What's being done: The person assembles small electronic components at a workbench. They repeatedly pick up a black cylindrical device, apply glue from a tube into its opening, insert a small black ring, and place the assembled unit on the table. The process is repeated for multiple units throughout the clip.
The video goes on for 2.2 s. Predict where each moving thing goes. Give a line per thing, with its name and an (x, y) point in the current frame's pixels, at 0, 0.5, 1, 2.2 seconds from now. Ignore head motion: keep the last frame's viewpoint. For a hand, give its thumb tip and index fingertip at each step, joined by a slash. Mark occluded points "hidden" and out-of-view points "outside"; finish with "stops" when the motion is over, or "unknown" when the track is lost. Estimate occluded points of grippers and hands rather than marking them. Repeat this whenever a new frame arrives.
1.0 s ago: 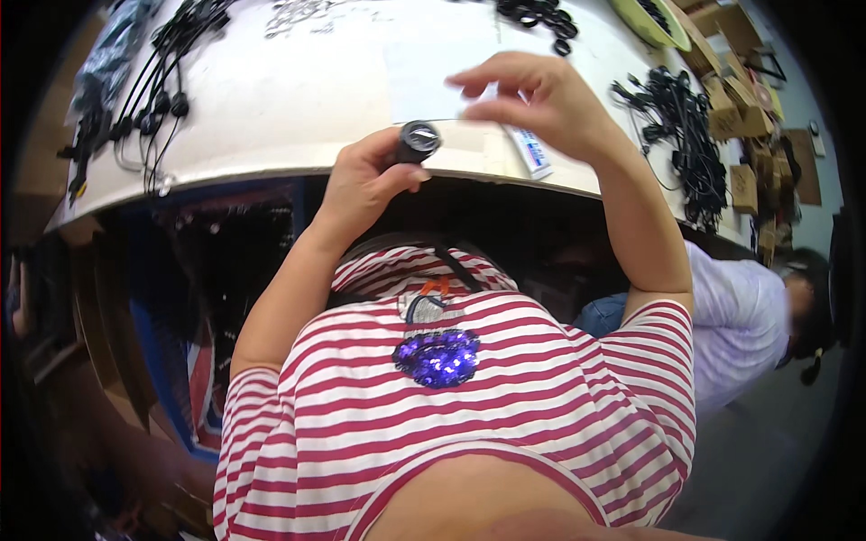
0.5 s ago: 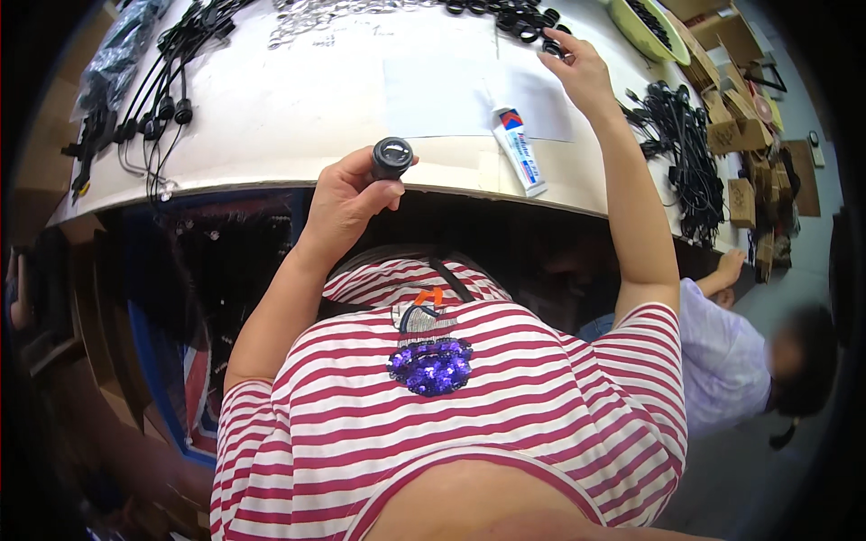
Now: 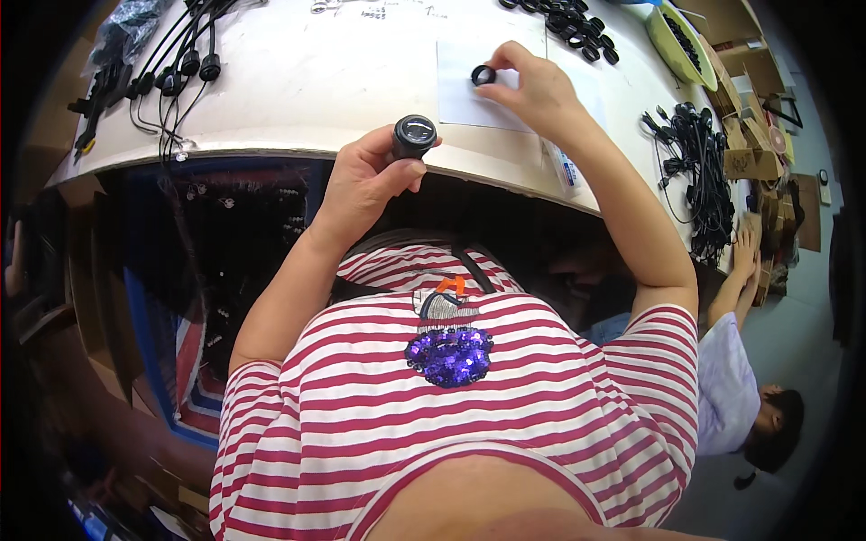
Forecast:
black cylindrical device: (413, 138) (434, 144) (450, 162) (478, 162)
small black ring cap: (483, 76) (478, 84) (463, 158) (496, 156)
left hand: (428, 160)/(437, 141) (436, 170)/(453, 151) (461, 187)/(464, 180) (478, 189)/(476, 172)
right hand: (486, 91)/(499, 68) (490, 105)/(483, 75) (481, 173)/(464, 132) (489, 176)/(501, 144)

